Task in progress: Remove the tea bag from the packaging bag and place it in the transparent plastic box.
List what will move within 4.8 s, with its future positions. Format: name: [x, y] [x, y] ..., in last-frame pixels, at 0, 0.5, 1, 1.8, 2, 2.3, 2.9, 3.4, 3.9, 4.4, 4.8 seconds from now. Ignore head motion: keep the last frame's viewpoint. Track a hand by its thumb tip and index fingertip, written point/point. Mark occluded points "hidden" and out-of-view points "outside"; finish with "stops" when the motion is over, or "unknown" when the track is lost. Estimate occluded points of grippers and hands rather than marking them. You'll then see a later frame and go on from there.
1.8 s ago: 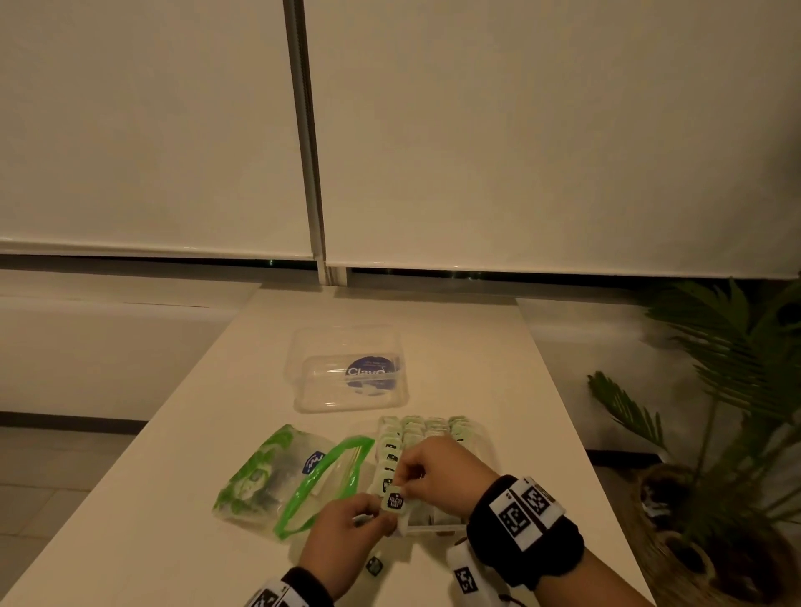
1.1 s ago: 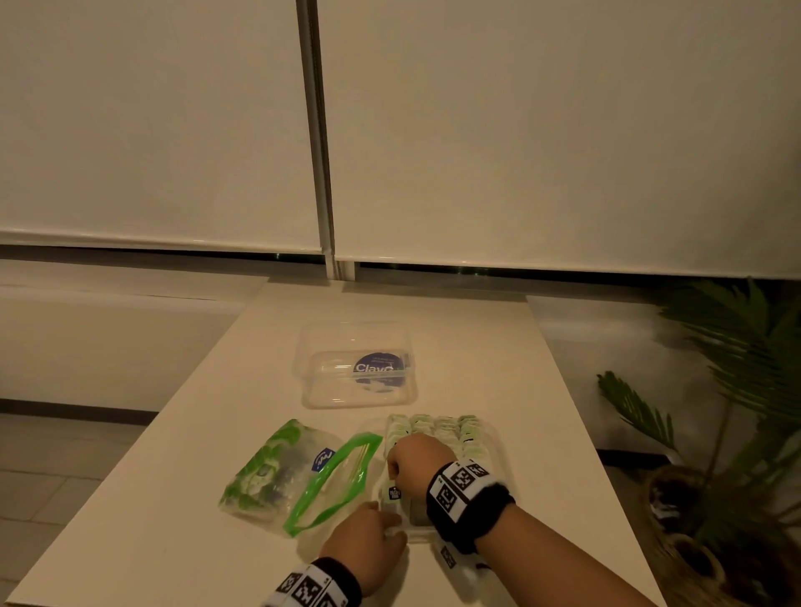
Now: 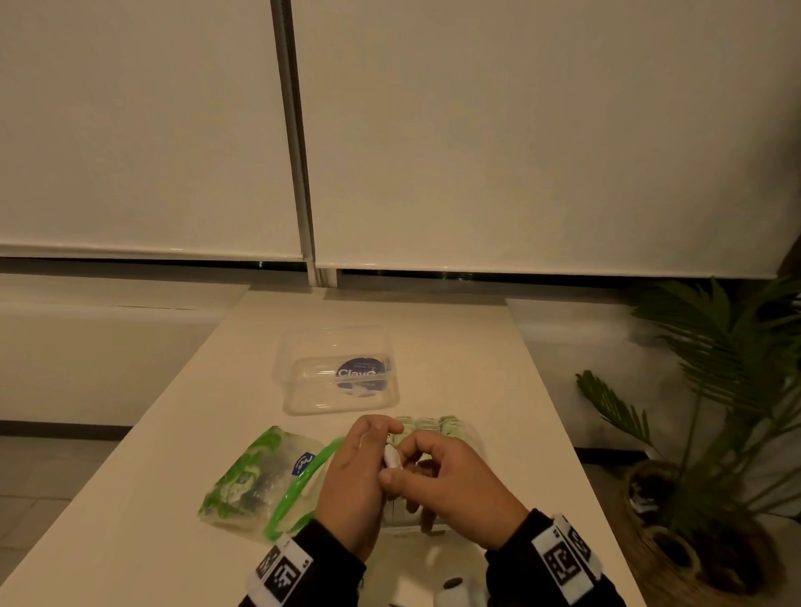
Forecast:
white tea bag with green tag: [392, 459] [427, 433] [422, 486] [412, 461] [399, 476] [405, 490] [411, 476] [410, 453] [400, 481] [401, 477] [387, 498]
left hand: [381, 424]/[404, 433] [419, 479]/[415, 477] [383, 423]/[385, 435] [415, 484]/[410, 496] [406, 487]/[412, 494] [382, 442]/[396, 429] [397, 454]/[406, 456] [391, 441]/[397, 421] [387, 482]/[394, 485] [369, 528]/[399, 503] [354, 529]/[370, 515]
right hand: [380, 477]/[391, 474] [416, 432]/[414, 418] [418, 491]/[418, 492] [415, 434]/[401, 450] [403, 458]/[387, 462] [402, 465]/[405, 499] [417, 456]/[408, 467] [414, 436]/[410, 461] [397, 468]/[395, 468] [406, 465]/[408, 467] [392, 493]/[391, 491]

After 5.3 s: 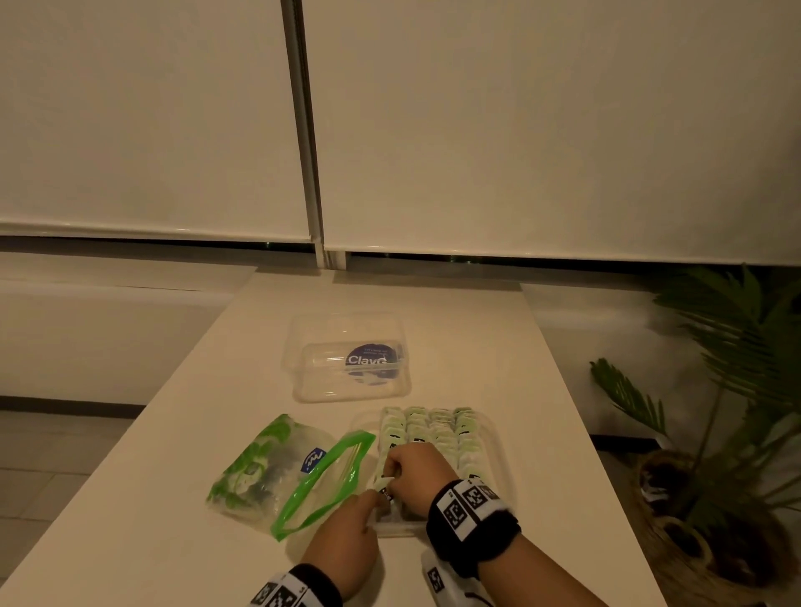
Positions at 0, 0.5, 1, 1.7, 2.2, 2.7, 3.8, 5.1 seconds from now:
clear zip bag with green seal: [287, 477] [287, 477] [287, 477] [287, 477] [287, 477] [270, 459] [272, 458] [323, 441]
white tea bag with green tag: [386, 498] [403, 507] stops
white tea bag with green tag: hidden hidden hidden [428, 495] [422, 460] [388, 425] stops
left hand: [362, 531]/[392, 510] [362, 527]/[393, 493] [375, 530]/[400, 487] [413, 419]/[446, 411] [414, 470]/[428, 471] [351, 483]/[331, 456] [323, 454]/[315, 453] [288, 434]/[319, 432]
right hand: [399, 478]/[388, 474] [496, 457]/[504, 430] [527, 494]/[524, 475] [424, 479]/[427, 473] [427, 438]/[415, 442] [393, 411]/[387, 411] [386, 399]/[388, 391] [349, 423]/[342, 428]

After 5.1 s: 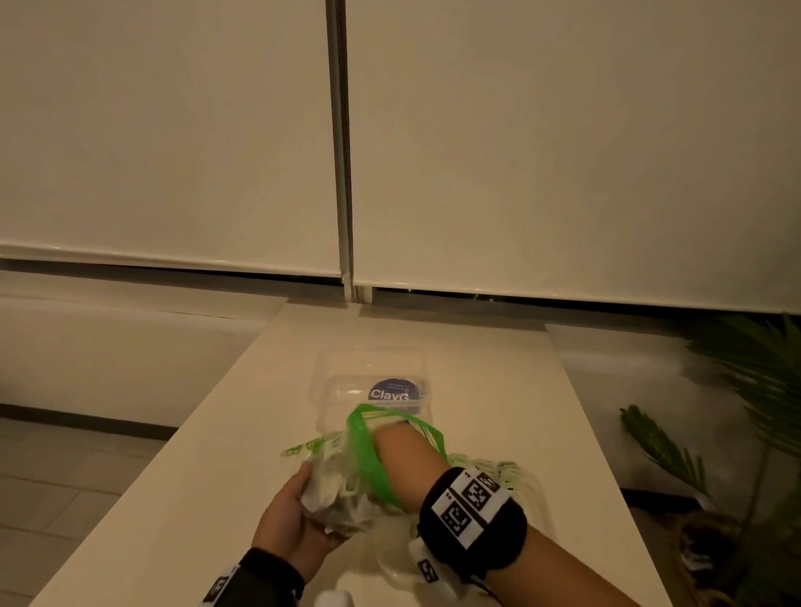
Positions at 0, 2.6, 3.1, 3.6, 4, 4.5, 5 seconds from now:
clear zip bag with green seal: [344, 476] [297, 475] stops
bunch of white tea bags: hidden [351, 476] [348, 480] [346, 484] [343, 484] [340, 504] [349, 508]
white tea bag with green tag: hidden hidden [384, 442] [398, 439] [406, 437] [409, 437] [414, 432]
right hand: [372, 460]/[364, 464] [361, 475]/[340, 449] [369, 410]/[359, 408] [412, 440]/[417, 444] [409, 443]/[413, 441] [408, 448]/[417, 455] [413, 429]/[408, 436]

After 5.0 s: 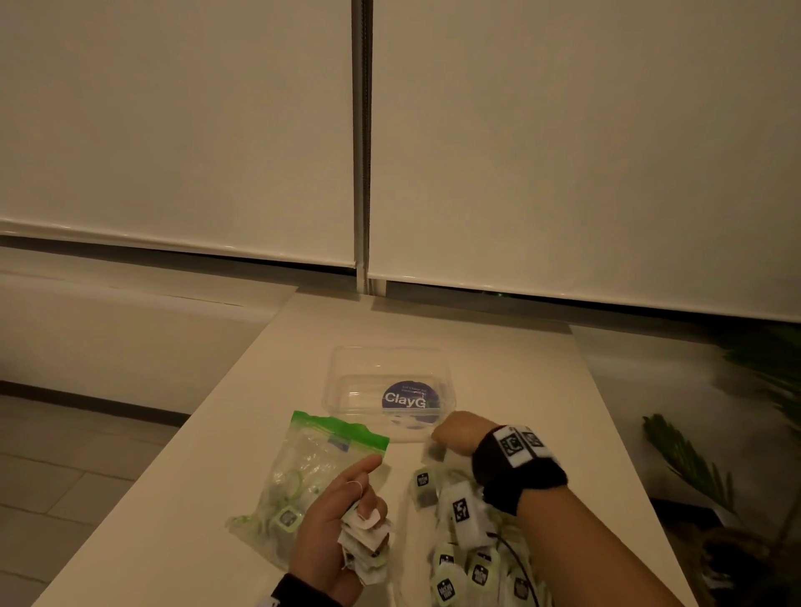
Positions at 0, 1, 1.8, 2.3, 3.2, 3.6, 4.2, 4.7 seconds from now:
bunch of white tea bags: [365, 542] [414, 591] outside outside outside outside [379, 602] [381, 603]
white tea bag with green tag: [436, 449] [451, 507] [467, 503] [498, 541] outside [459, 560] [424, 503] [426, 506]
left hand: [357, 478]/[376, 461] [428, 508]/[432, 526] [472, 577]/[462, 502] [481, 605]/[489, 603] [462, 576]/[489, 598] [458, 590]/[469, 563] [379, 534]/[398, 521] [384, 536]/[406, 517]
right hand: [434, 445]/[429, 453] [474, 486]/[469, 480] [472, 470]/[475, 480] [500, 498]/[502, 514] [490, 554]/[499, 579] [465, 532]/[471, 546] [427, 484]/[424, 476] [433, 474]/[428, 453]

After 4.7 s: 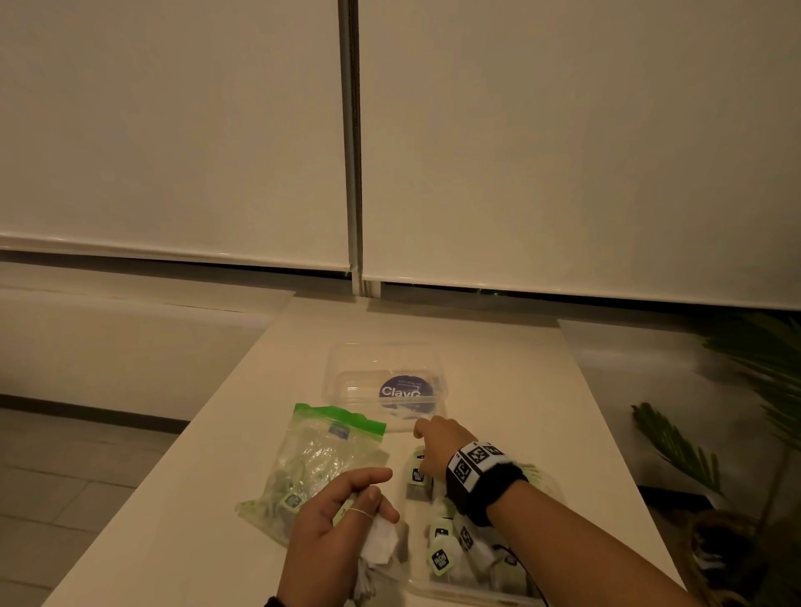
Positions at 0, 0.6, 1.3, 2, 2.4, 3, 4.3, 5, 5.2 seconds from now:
bunch of white tea bags: [376, 551] [370, 516] [372, 549] [373, 576] [429, 572] [421, 544] [399, 543] [396, 530] [396, 541]
white tea bag with green tag: hidden hidden [475, 464] [516, 404] [486, 414] [472, 454] [430, 463] [411, 454] [413, 471]
left hand: [377, 495]/[397, 478] [392, 463]/[404, 454] unknown
right hand: [426, 456]/[421, 438] [390, 527]/[378, 523] [474, 441]/[460, 443] [527, 379]/[507, 379] [491, 387]/[473, 387] [476, 429]/[478, 429] [442, 446]/[434, 436] [428, 444]/[416, 432] [414, 454]/[409, 455]

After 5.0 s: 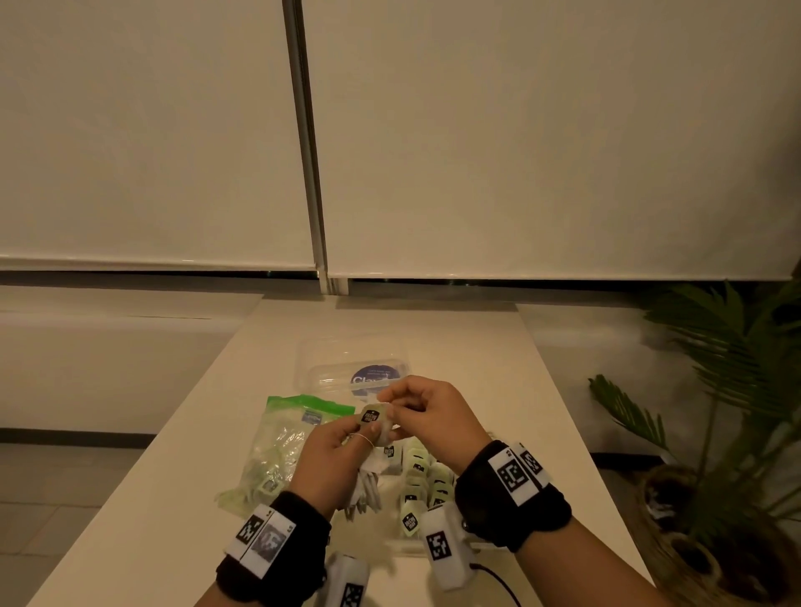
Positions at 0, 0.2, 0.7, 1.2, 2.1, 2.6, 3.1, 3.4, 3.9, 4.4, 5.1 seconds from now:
bunch of white tea bags: [365, 489] [366, 500] [338, 525] [337, 519] [367, 517] [377, 515] [365, 510] [351, 487] [359, 529] [373, 530] [365, 501]
white tea bag with green tag: [376, 423] [378, 438] [383, 469] [387, 463] hidden hidden [388, 465] [388, 465] hidden hidden hidden
white tea bag with green tag: hidden hidden hidden hidden [417, 437] [404, 441] [449, 461] [434, 481] [424, 456] [429, 424] [406, 474]
left hand: [377, 425]/[392, 428] [382, 444]/[386, 457] [344, 485]/[358, 461] [350, 466]/[362, 459] [376, 440]/[388, 439] [391, 452]/[399, 461] [375, 441]/[369, 441] [356, 417]/[351, 422] [399, 465]/[382, 470] [390, 471]/[396, 489] [394, 445]/[400, 431]
right hand: [390, 412]/[378, 402] [379, 422]/[374, 424] [390, 452]/[380, 451] [391, 430]/[387, 430] [420, 425]/[409, 419] [411, 426]/[404, 429] [426, 437]/[422, 414] [430, 491]/[416, 457] [428, 438]/[428, 447] [435, 405]/[429, 409] [407, 452]/[407, 461]

